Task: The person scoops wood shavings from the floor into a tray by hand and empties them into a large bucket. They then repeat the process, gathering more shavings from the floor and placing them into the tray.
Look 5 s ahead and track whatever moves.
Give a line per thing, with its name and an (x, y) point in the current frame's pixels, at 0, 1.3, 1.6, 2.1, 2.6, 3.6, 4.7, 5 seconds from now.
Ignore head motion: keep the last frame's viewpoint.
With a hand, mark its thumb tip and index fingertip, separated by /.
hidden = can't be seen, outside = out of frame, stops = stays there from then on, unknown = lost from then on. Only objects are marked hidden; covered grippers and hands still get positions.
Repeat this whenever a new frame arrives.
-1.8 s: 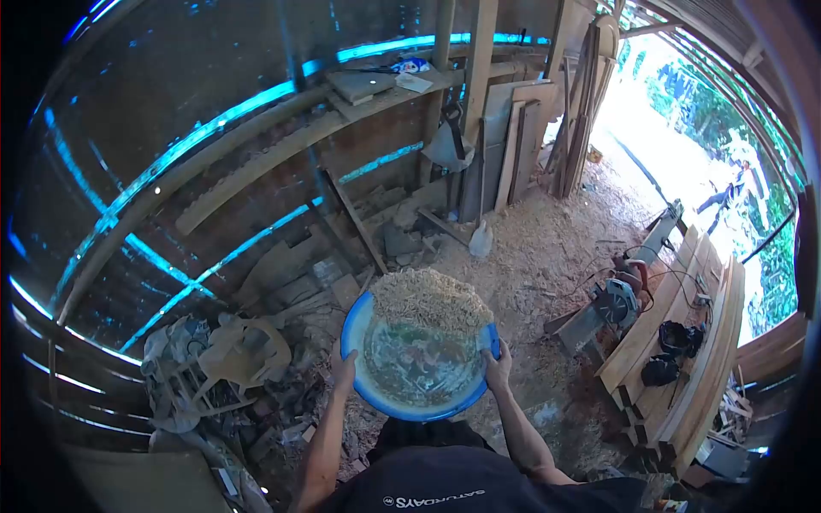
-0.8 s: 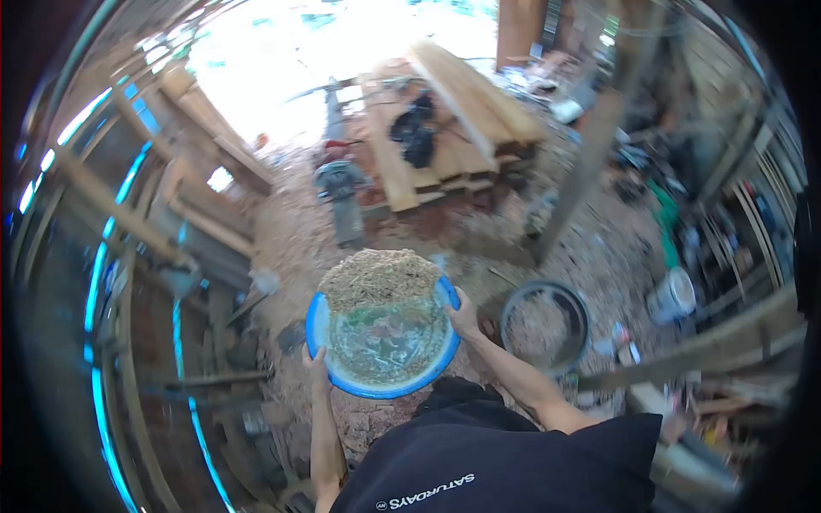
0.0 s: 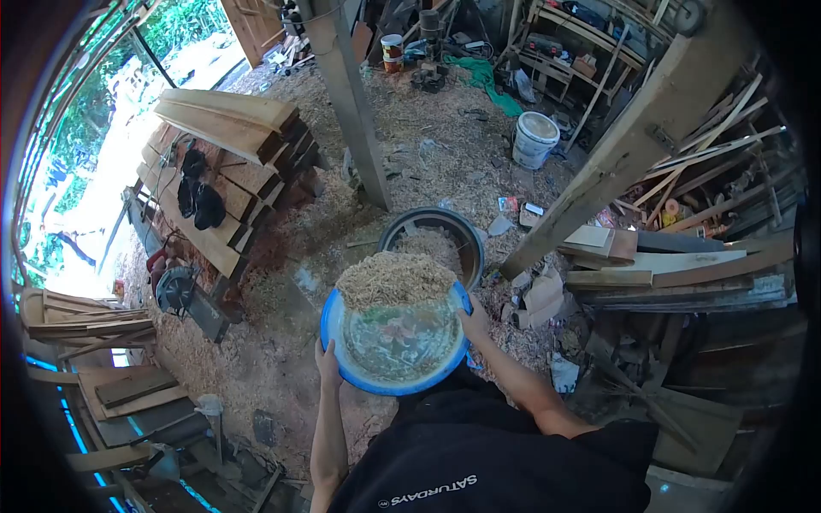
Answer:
blue-rimmed round basin tray: (395, 331) (418, 307) (419, 303) (421, 311) (370, 329) (284, 512) (337, 444) (355, 446)
left hand: (331, 339)/(326, 332) (370, 308)/(364, 300) (370, 305)/(371, 302) (372, 311)/(374, 306) (324, 367)/(311, 358) outside (391, 456)/(408, 458) (405, 456)/(417, 458)
right hand: (457, 310)/(468, 292) (466, 290)/(470, 278) (464, 281)/(464, 278) (471, 290)/(469, 283) (413, 289)/(413, 280) (226, 475)/(222, 470) (283, 441)/(285, 445) (304, 444)/(302, 443)

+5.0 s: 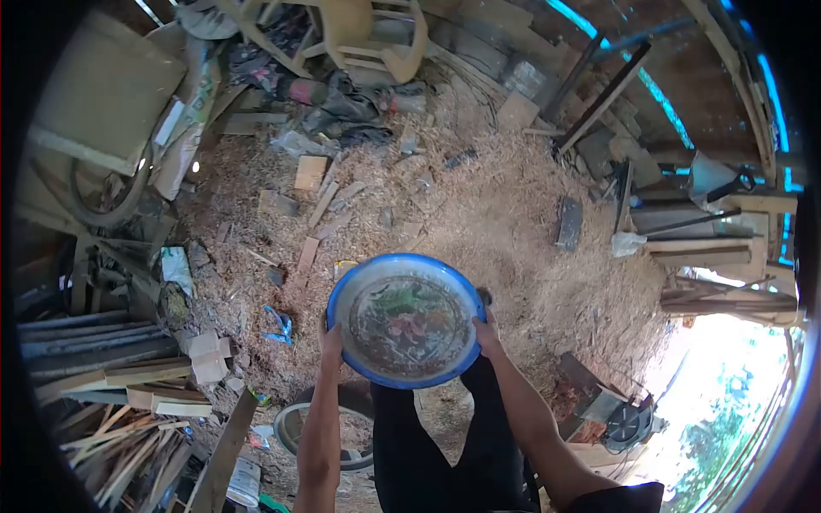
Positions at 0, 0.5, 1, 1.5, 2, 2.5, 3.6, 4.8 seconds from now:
blue-rimmed round basin tray: (405, 321) (465, 255) (481, 223) (502, 229) (513, 228) stops
flat dark gray rectangular slab: (568, 223) (568, 223) (568, 223) (568, 223) (564, 217) (560, 222) (398, 176) (427, 184)
left hand: (338, 325)/(329, 310) (420, 245)/(410, 232) (441, 212)/(430, 202) (463, 228)/(459, 215) (524, 212)/(533, 195) (561, 214)/(589, 217) (397, 198)/(393, 162) (580, 187)/(588, 174)
right hand: (473, 318)/(479, 307) (513, 267)/(521, 258) (523, 239)/(533, 231) (539, 255)/(547, 249) (566, 224)/(588, 219) (565, 234)/(589, 228) (420, 190)/(407, 164) (596, 239)/(602, 245)

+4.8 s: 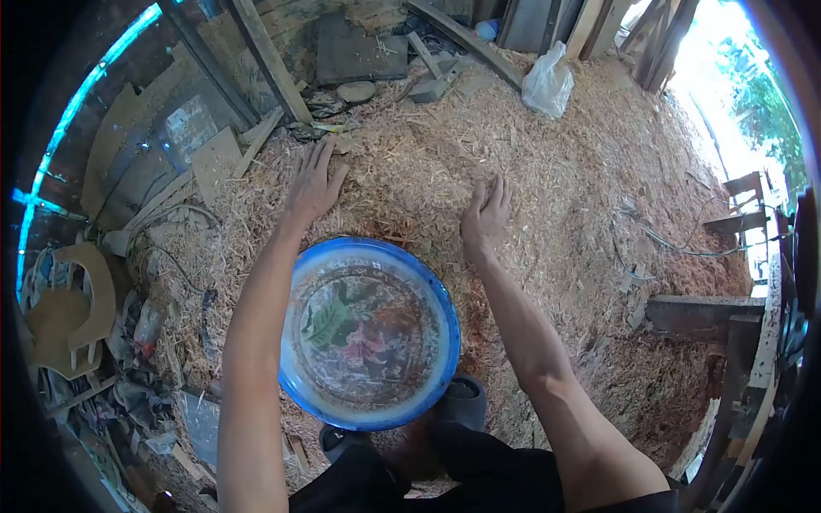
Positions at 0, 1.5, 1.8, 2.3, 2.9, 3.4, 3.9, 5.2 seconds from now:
heap of wood shavings: (398, 192) (344, 191) (344, 206) (332, 236) (330, 274) (335, 284) (350, 249) (331, 301)
left hand: (344, 169)/(330, 138) (304, 162)/(300, 157) (304, 171)/(301, 162) (292, 210)/(286, 183) (315, 297)/(302, 268) (258, 249)/(245, 228) (300, 182)/(298, 171) (302, 302)/(302, 284)
right hand: (478, 187)/(501, 178) (360, 145)/(365, 141) (362, 155)/(365, 158) (360, 197)/(363, 192) (355, 265)/(353, 239) (430, 185)/(440, 163) (389, 162)/(406, 144) (342, 285)/(330, 261)

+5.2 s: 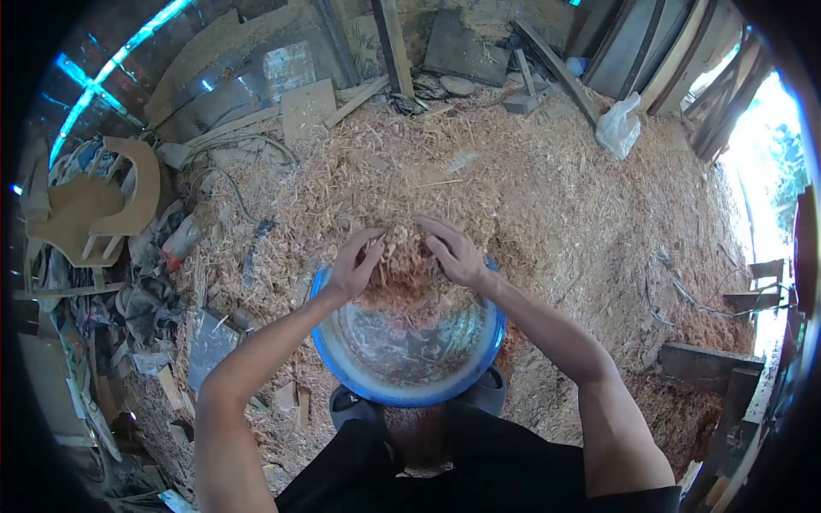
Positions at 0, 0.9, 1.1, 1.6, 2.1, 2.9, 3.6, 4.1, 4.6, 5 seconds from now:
heap of wood shavings: (405, 256) (415, 254) (417, 252) (419, 253) (414, 266) (402, 300) (399, 309) (403, 311) (405, 307) (406, 305)
left hand: (381, 248)/(382, 234) (394, 185)/(377, 187) (414, 181)/(405, 168) (412, 181)/(406, 170) (408, 223)/(402, 210) (387, 328)/(380, 292) (379, 354)/(374, 306) (390, 353)/(389, 312) (328, 312)/(307, 287) (332, 305)/(310, 282)
right hand: (430, 239)/(421, 218) (457, 179)/(478, 171) (456, 177)/(470, 166) (449, 176)/(453, 168) (427, 207)/(427, 200) (430, 307)/(417, 274) (420, 336)/(408, 302) (434, 341)/(422, 308) (487, 299)/(498, 266) (490, 297)/(502, 272)

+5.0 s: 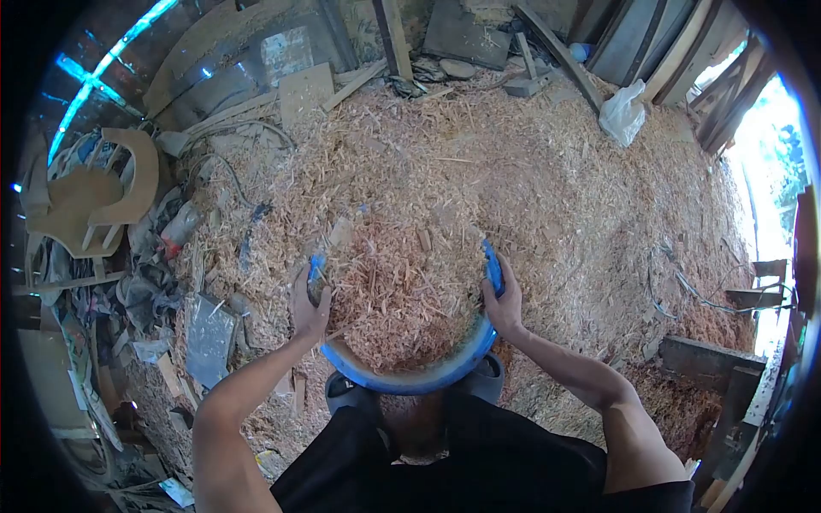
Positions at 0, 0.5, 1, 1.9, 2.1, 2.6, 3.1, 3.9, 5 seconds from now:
blue-rimmed round basin tray: (404, 303) (416, 248) (491, 242) hidden hidden hidden hidden outside outside
heap of wood shavings: (402, 289) (421, 221) (538, 162) hidden hidden hidden hidden hidden outside
left hand: (327, 289)/(305, 266) (319, 207)/(311, 190) (339, 87)/(344, 83) unknown
right hand: (487, 281)/(500, 256) (517, 228)/(526, 207) (661, 223)/(660, 203) unknown

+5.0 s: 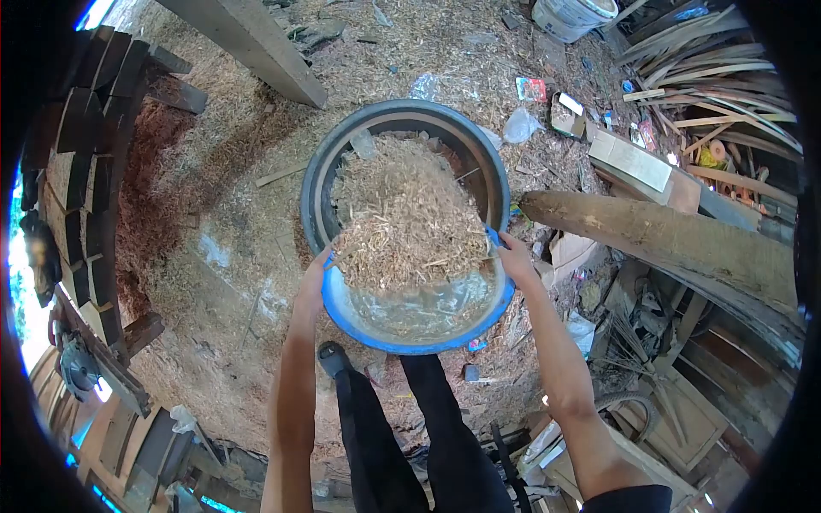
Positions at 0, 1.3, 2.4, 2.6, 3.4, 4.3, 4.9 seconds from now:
blue-rimmed round basin tray: (417, 280) (386, 354) outside outside outside outside (248, 501)
heap of wood shavings: (410, 241) (351, 218) hidden hidden hidden hidden hidden
left hand: (327, 248)/(338, 256) (281, 345)/(300, 336) outside outside outside outside outside
right hand: (499, 248)/(500, 232) (480, 306)/(487, 280) outside/(143, 489) outside/(146, 495) outside outside (206, 481)/(201, 473)

